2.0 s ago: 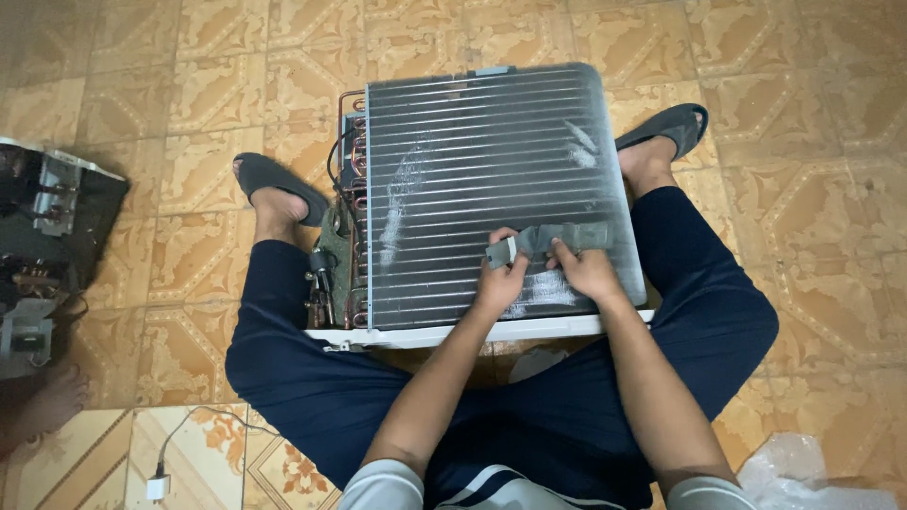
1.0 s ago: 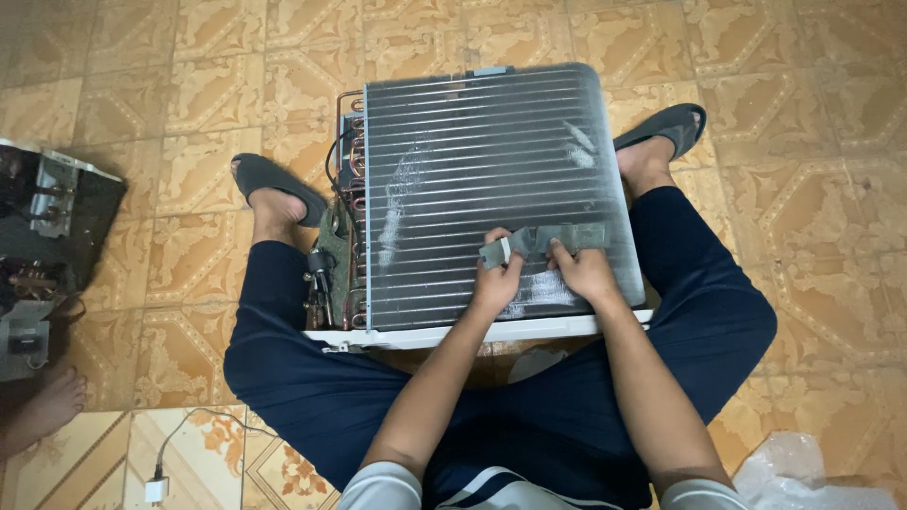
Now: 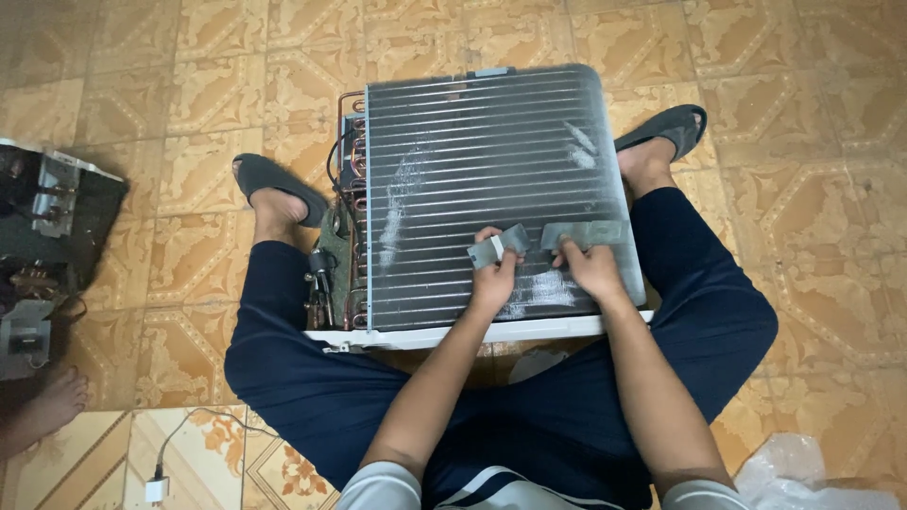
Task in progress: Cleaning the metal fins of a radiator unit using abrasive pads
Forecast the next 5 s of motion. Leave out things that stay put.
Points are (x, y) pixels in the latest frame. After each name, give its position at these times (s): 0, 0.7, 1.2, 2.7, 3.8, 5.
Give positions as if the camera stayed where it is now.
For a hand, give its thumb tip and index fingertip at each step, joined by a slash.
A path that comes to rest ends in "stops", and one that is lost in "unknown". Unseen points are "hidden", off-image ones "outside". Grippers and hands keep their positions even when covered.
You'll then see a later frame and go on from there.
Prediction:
long gray abrasive pad: (581, 234) (569, 238) (563, 238) (569, 234) (566, 236) (573, 232)

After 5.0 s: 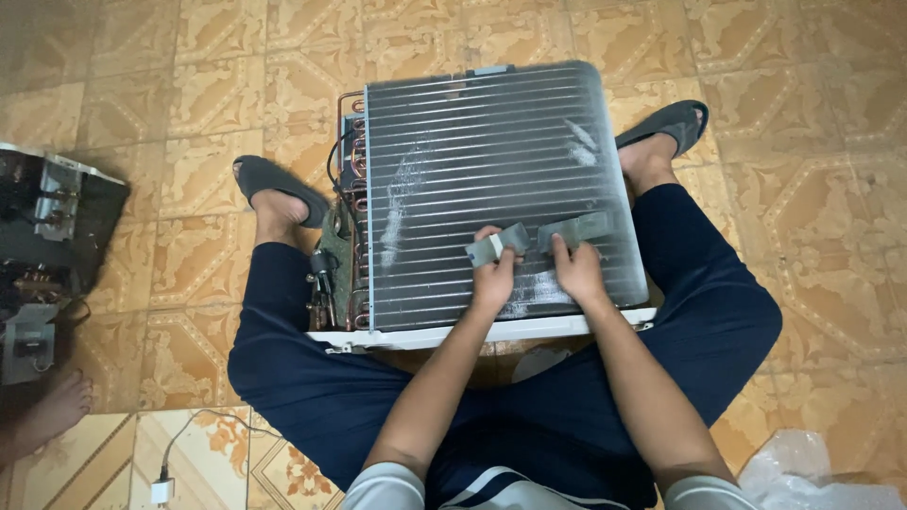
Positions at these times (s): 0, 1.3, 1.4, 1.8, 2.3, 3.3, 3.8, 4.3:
right hand: (557, 234)/(555, 260) (558, 236)/(559, 260) (557, 237)/(558, 261) (554, 237)/(560, 264) (550, 240)/(560, 267) (548, 241)/(557, 269) (550, 236)/(556, 261) (560, 246)/(567, 279)

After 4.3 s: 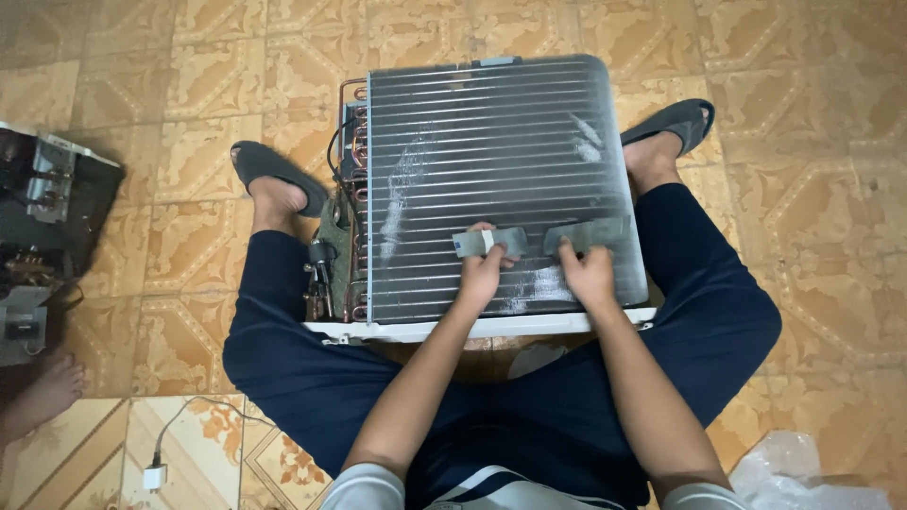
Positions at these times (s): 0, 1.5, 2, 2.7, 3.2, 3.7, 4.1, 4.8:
short gray pad with white band: (489, 242) (488, 259) (491, 260) (486, 257) (485, 256) (491, 260) (494, 260) (500, 262)
long gray abrasive pad: (585, 235) (555, 249) stops
left hand: (502, 244)/(492, 228) (500, 263)/(493, 247) (501, 266)/(494, 249) (496, 261)/(490, 243) (496, 261)/(490, 244) (504, 266)/(499, 248) (505, 265)/(499, 249) (514, 271)/(507, 253)
right hand: (565, 243)/(571, 277) (539, 259)/(551, 284) (534, 254)/(546, 279) (539, 259)/(537, 264) (542, 257)/(543, 267) (540, 248)/(553, 279) stops

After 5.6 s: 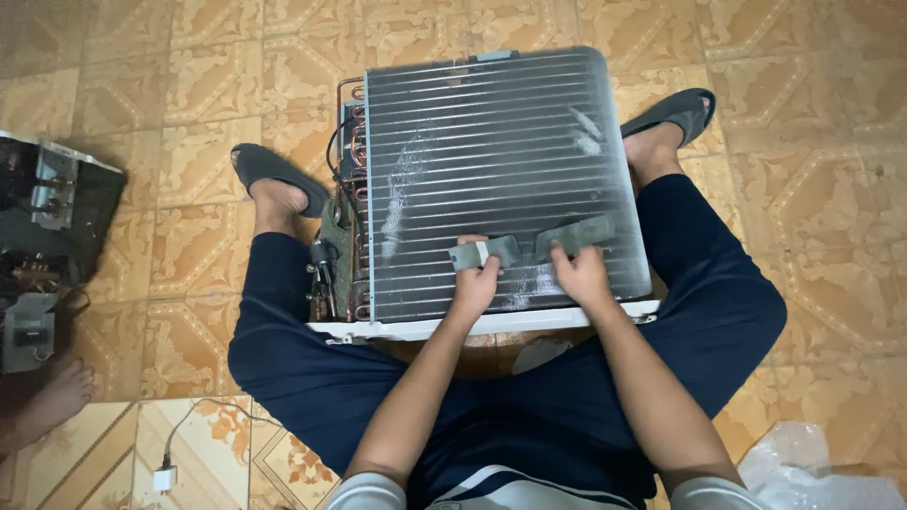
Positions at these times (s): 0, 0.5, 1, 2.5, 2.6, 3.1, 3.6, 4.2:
long gray abrasive pad: (575, 237) (559, 243) (556, 241) (555, 243) (555, 243) (554, 243) (577, 234) (555, 242)
left hand: (494, 258)/(486, 241) (505, 267)/(500, 247) (507, 268)/(504, 247) (501, 265)/(494, 245) (500, 266)/(495, 245) (504, 268)/(500, 246) (480, 252)/(474, 236) (495, 265)/(491, 246)
right hand: (557, 250)/(554, 254) (541, 256)/(549, 279) (535, 251)/(551, 279) (529, 253)/(549, 285) (530, 252)/(549, 283) (528, 250)/(547, 276) (553, 241)/(547, 269) (533, 254)/(551, 280)

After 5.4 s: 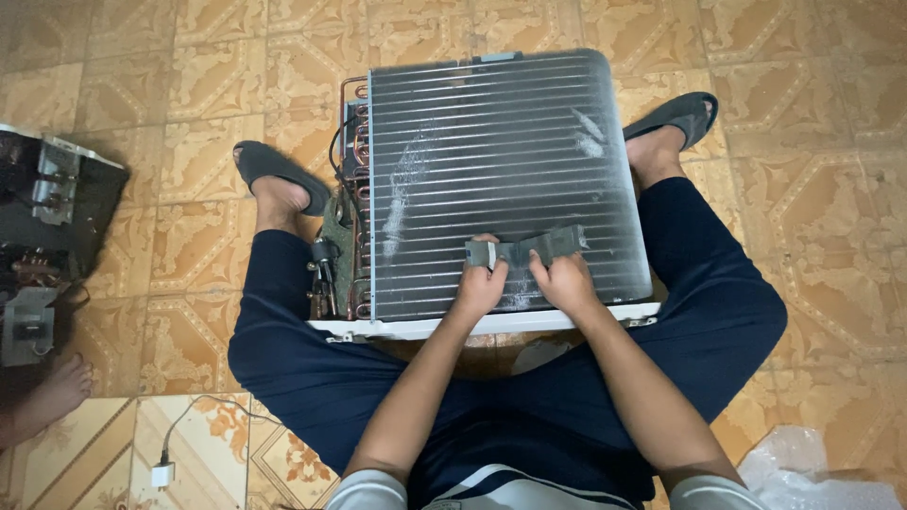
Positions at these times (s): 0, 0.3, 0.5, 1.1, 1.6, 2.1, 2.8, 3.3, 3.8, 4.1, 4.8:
short gray pad with white band: (492, 254) (488, 253) (482, 251) (494, 255) (508, 261) (508, 261) (508, 262) (511, 261) (500, 256) (498, 256) (506, 258)
long gray abrasive pad: (556, 244) (559, 242) (581, 236) (599, 232) (576, 252) (574, 259) (574, 261) (571, 260) (585, 253) (583, 252) (575, 253)
left hand: (502, 264)/(498, 246) (500, 263)/(496, 243) (493, 257)/(487, 239) (509, 263)/(503, 244) (521, 268)/(517, 250) (522, 268)/(518, 248) (521, 267)/(518, 250) (523, 267)/(521, 252) (514, 260)/(510, 243) (510, 258)/(507, 245) (519, 265)/(520, 248)
right hand: (533, 254)/(546, 284) (538, 255)/(538, 251) (552, 243)/(559, 273) (575, 230)/(585, 267) (558, 262)/(576, 296) (551, 269)/(565, 277) (547, 261)/(555, 268) (545, 261)/(554, 267) (553, 258)/(551, 274) (556, 261)/(555, 264) (551, 270)/(553, 272)

